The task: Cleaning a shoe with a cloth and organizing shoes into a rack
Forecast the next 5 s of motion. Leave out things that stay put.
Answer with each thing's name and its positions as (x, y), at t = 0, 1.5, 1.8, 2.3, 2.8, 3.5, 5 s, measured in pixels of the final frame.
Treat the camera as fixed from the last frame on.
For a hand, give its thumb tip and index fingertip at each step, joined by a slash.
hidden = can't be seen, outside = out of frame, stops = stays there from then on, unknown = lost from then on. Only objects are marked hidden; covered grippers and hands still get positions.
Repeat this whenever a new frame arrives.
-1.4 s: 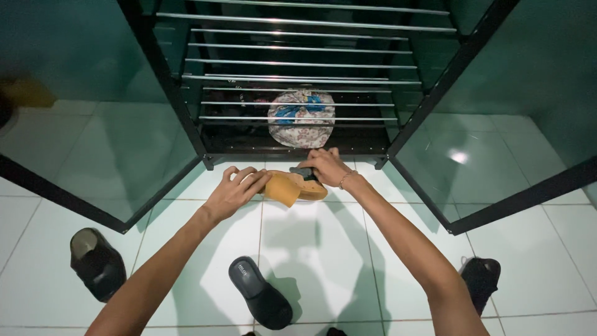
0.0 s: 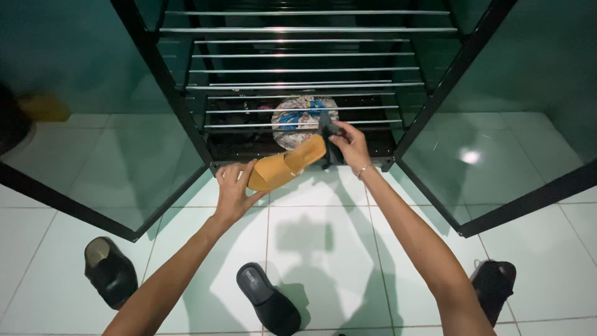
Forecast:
mustard yellow slide sandal: (285, 164) (286, 159) (298, 149) (273, 180) (297, 184) (295, 163) (290, 158)
dark gray folded cloth: (327, 135) (323, 135) (270, 152) (273, 158) (286, 164) (336, 120) (332, 124)
left hand: (268, 194)/(258, 161) (275, 189)/(263, 155) (282, 184)/(267, 159) (264, 192)/(265, 162) (259, 188)/(282, 170) (279, 197)/(265, 162) (280, 192)/(263, 159)
right hand: (330, 139)/(330, 126) (335, 146)/(326, 137) (283, 166)/(274, 154) (292, 166)/(281, 154) (302, 167)/(289, 157) (335, 129)/(335, 119) (339, 131)/(344, 114)

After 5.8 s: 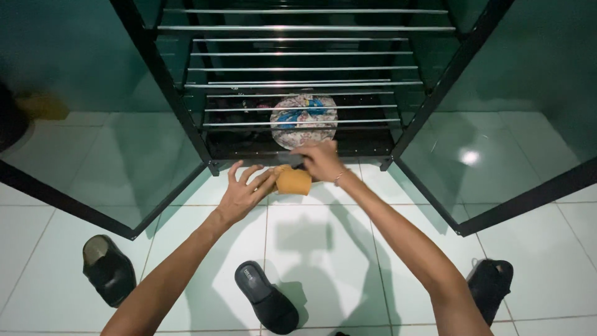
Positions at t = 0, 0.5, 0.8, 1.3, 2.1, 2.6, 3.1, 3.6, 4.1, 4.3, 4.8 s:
mustard yellow slide sandal: (294, 180) (292, 181) (286, 161) (279, 154) (266, 153) (272, 171) (290, 174) (293, 158) (309, 108) (314, 81) (334, 25)
dark gray folded cloth: (292, 160) (311, 157) (327, 143) (301, 134) (300, 189) (315, 215) stops
left hand: (261, 192)/(275, 174) (257, 195)/(266, 174) (266, 194)/(255, 161) (282, 179)/(261, 149) (268, 179)/(246, 151) (269, 186)/(251, 170) (285, 196)/(267, 173) (285, 186)/(275, 168) (300, 157)/(290, 120) (304, 139)/(291, 96) (322, 91)/(308, 40)
right hand: (307, 160)/(294, 154) (321, 157)/(307, 150) (328, 143)/(323, 131) (310, 146)/(307, 128) (310, 189)/(300, 185) (321, 215)/(313, 205) (283, 194)/(296, 181) (289, 185)/(306, 158) (307, 158)/(323, 113) (312, 138)/(331, 84) (332, 93)/(355, 32)

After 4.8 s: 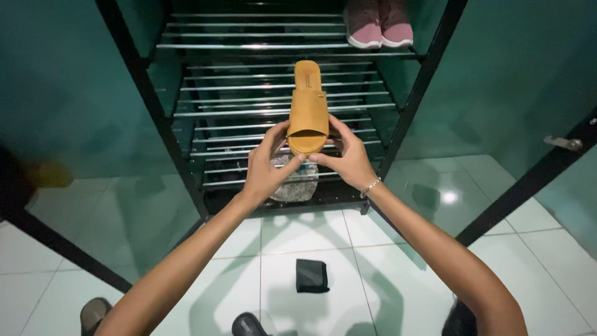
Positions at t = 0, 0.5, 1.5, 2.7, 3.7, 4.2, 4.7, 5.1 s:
mustard yellow slide sandal: (308, 109) (319, 40) (312, 27) (311, 33) (311, 33) (311, 31) (310, 33) (312, 28)
left hand: (303, 156)/(289, 120) (315, 88)/(300, 53) (307, 61)/(297, 30) (308, 66)/(294, 33) (312, 63)/(293, 30) (312, 63)/(293, 30) (310, 64)/(297, 44) (310, 57)/(298, 35)
right hand: (312, 157)/(325, 112) (322, 92)/(336, 46) (314, 62)/(319, 41) (310, 66)/(318, 39) (313, 63)/(320, 42) (315, 61)/(323, 42) (317, 60)/(323, 43) (321, 49)/(327, 38)

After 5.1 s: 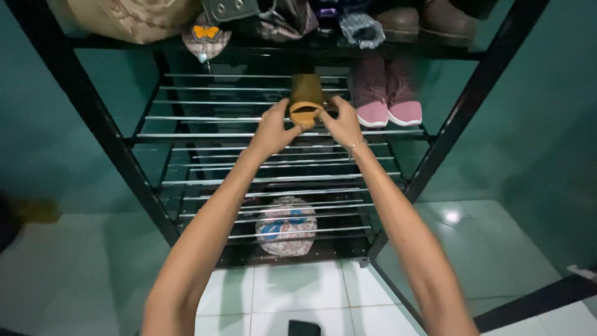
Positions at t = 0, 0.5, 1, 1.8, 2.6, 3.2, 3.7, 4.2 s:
left hand: (304, 127)/(291, 103) (291, 144)/(279, 104) (293, 150)/(260, 85) (340, 78)/outside unknown
right hand: (316, 115)/(323, 101) (338, 125)/(346, 110) (385, 133)/(390, 111) (510, 106)/(490, 51) unknown

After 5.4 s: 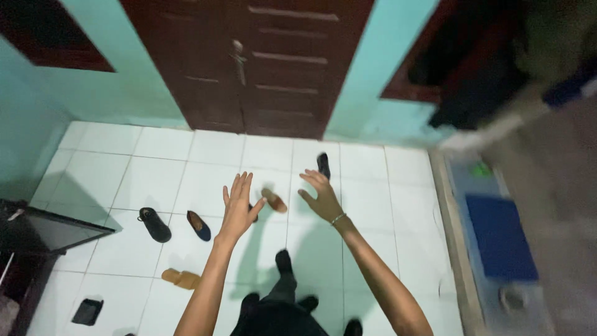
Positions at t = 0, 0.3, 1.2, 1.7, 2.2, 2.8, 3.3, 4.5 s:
left hand: (265, 201)/(250, 176) (248, 175)/(227, 154) (226, 220)/(188, 226) (264, 299)/(231, 332) outside outside (330, 314)/outside (170, 310)/outside
right hand: (299, 192)/(301, 176) (276, 165)/(274, 150) (232, 183)/(215, 176) (246, 243)/(226, 242) (306, 301)/(286, 304) (330, 303)/(311, 307) (296, 255)/(278, 254) (156, 247)/(133, 245)

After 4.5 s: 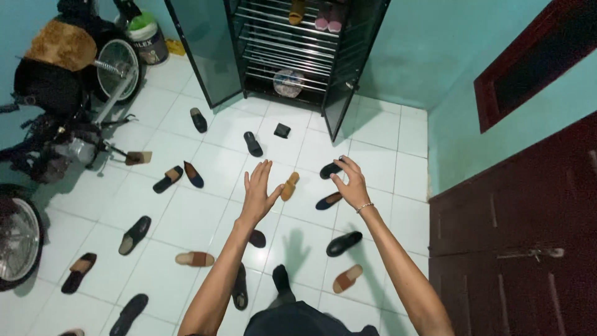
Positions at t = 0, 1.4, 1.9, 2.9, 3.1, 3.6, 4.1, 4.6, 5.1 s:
mustard yellow slide sandal: (290, 186) (290, 186) (290, 186) (290, 192) (290, 192) (288, 190) (276, 164) (270, 125) (275, 102)
left hand: (283, 187)/(269, 162) (277, 150)/(267, 133) (280, 178)/(274, 164) (289, 209)/(280, 197) (289, 211)/(280, 196) (283, 206)/(273, 193) (262, 169)/(257, 165) (255, 132)/(245, 127) (258, 113)/(246, 105)
right hand: (331, 176)/(334, 161) (309, 139)/(310, 130) (303, 163)/(302, 155) (298, 181)/(294, 174) (297, 184)/(293, 176) (298, 183)/(295, 175) (291, 159)/(293, 156) (291, 117)/(293, 112) (303, 95)/(307, 86)

